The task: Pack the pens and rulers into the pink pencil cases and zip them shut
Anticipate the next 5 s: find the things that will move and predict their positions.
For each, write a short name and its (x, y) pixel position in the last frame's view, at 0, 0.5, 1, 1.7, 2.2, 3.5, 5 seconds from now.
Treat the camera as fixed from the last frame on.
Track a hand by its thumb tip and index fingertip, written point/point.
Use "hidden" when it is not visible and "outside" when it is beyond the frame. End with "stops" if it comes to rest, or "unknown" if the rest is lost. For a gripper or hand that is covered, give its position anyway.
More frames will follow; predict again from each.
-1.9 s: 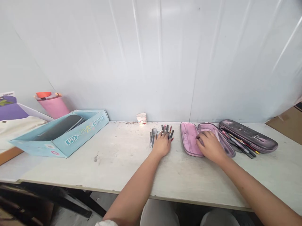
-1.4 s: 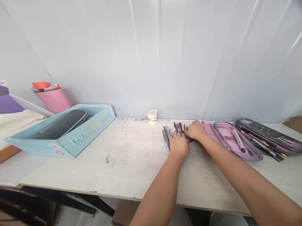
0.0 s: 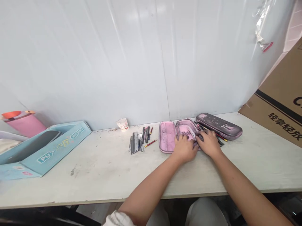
white marker with pink cap: hidden hidden (145, 135) (140, 132) (153, 139) (154, 140) (154, 141)
left hand: (199, 146)/(194, 143) (149, 137)/(152, 136) (143, 142)/(143, 141) (138, 136)/(144, 135) (153, 143)/(155, 149) (134, 135)/(131, 136) (152, 147)/(154, 143)
right hand: (198, 136)/(198, 135) (197, 138)/(198, 137) (146, 134)/(150, 133) (141, 137)/(144, 136) (154, 134)/(154, 131) (157, 142)/(157, 140) (156, 140)/(155, 139)

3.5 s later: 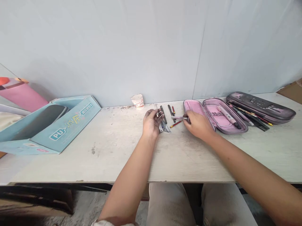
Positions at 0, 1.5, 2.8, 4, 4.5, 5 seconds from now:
white marker with pink cap: (179, 118) (183, 119) (176, 112) (186, 119) stops
left hand: (158, 110)/(154, 112) (181, 125)/(184, 120) (163, 115)/(165, 112) (176, 124)/(179, 121) stops
right hand: (185, 119)/(184, 118) (188, 117)/(185, 116) (180, 110)/(180, 110) (196, 114)/(197, 121) (195, 117)/(193, 118) (195, 116)/(193, 120)

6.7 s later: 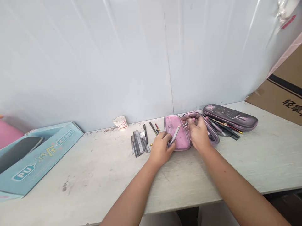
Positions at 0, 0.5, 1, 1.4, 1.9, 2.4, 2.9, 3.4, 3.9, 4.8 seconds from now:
red pencil with yellow end: (156, 142) (156, 142) (156, 142) (156, 142) (156, 142) (156, 142) (156, 142) (156, 142) (156, 142) (159, 137)
white marker with pink cap: (188, 122) (182, 125) (175, 128) (195, 116) (197, 125) (199, 134) stops
white marker with dark tip: (174, 136) (176, 136) (173, 144) hidden hidden hidden hidden hidden hidden hidden
slim black pen: (158, 133) (158, 133) (158, 133) (158, 133) (158, 133) (156, 132) (153, 132) (200, 122) hidden hidden
left hand: (175, 141)/(172, 144) (177, 144)/(173, 149) (174, 135)/(177, 144) (192, 127)/(195, 128) (186, 133)/(185, 131) (154, 141)/(157, 135) (155, 133)/(156, 135) (198, 131)/(196, 125) (203, 130)/(200, 124) (142, 139)/(146, 134)
right hand: (188, 119)/(190, 117) (183, 119)/(180, 118) (176, 122)/(170, 128) (191, 121)/(191, 123) (197, 129)/(202, 127) (159, 134)/(161, 132) (157, 136)/(159, 132) (201, 127)/(203, 126) (211, 126)/(214, 126) (153, 148)/(153, 148)

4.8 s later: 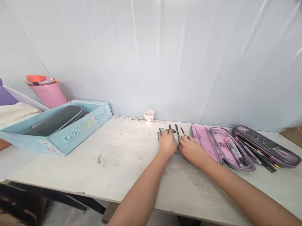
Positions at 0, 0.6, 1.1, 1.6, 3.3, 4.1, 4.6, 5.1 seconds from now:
red pencil with yellow end: (190, 138) (195, 136) (198, 139) (197, 141) (203, 146) (198, 143) (195, 141) (202, 140)
small white pencil sharpener: hidden hidden hidden (189, 142) (198, 145) (189, 140) (189, 140) (187, 138)
left hand: (173, 136)/(175, 132) (173, 130)/(173, 134) (172, 135)/(172, 131) (194, 137)/(190, 142) (205, 147)/(199, 145) (196, 139)/(193, 140) (194, 137)/(192, 139) (192, 135)/(190, 136)
right hand: (182, 147)/(181, 147) (198, 139)/(194, 138) (203, 143)/(198, 141) (203, 144)/(196, 142) (202, 144)/(206, 153) (199, 142)/(197, 144) (201, 144)/(197, 141) (206, 142)/(204, 143)

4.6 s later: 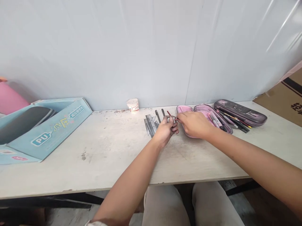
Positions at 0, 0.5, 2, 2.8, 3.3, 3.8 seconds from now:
white paper cup: (133, 105) (133, 105) (133, 105) (129, 112) (123, 137) (120, 143)
red pencil with yellow end: (176, 119) (184, 118) hidden hidden (207, 124) (207, 124)
small white pencil sharpener: (170, 120) (168, 118) (141, 122) (104, 121) (90, 124) (108, 138)
left hand: (175, 116)/(173, 118) (173, 115)/(172, 116) (146, 121)/(145, 121) (107, 122)/(106, 120) (93, 121)/(96, 123) (107, 139)/(107, 135)
right hand: (182, 121)/(179, 120) (188, 119)/(186, 121) (182, 112)/(183, 112) (134, 109)/(135, 109) (128, 140)/(125, 135) (122, 146)/(128, 142)

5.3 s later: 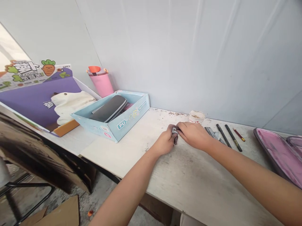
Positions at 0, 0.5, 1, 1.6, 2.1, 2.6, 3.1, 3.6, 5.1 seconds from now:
short red pencil stub: (239, 134) (239, 134) (239, 134) (239, 134) (239, 134) (239, 134) (236, 128) hidden outside
small white pencil sharpener: (175, 131) (174, 132) (223, 133) outside outside outside outside stops
left hand: (176, 134)/(179, 133) (175, 135)/(177, 134) (225, 137)/(222, 129) outside (296, 132)/(293, 131) (290, 128)/(290, 123) (235, 133)/(235, 132) outside (234, 139)/(234, 134)
right hand: (179, 131)/(180, 131) (205, 112)/(202, 111) (237, 135)/(229, 128) outside outside/(301, 131) outside/(301, 129) (241, 132)/(239, 129) outside (238, 137)/(241, 134)

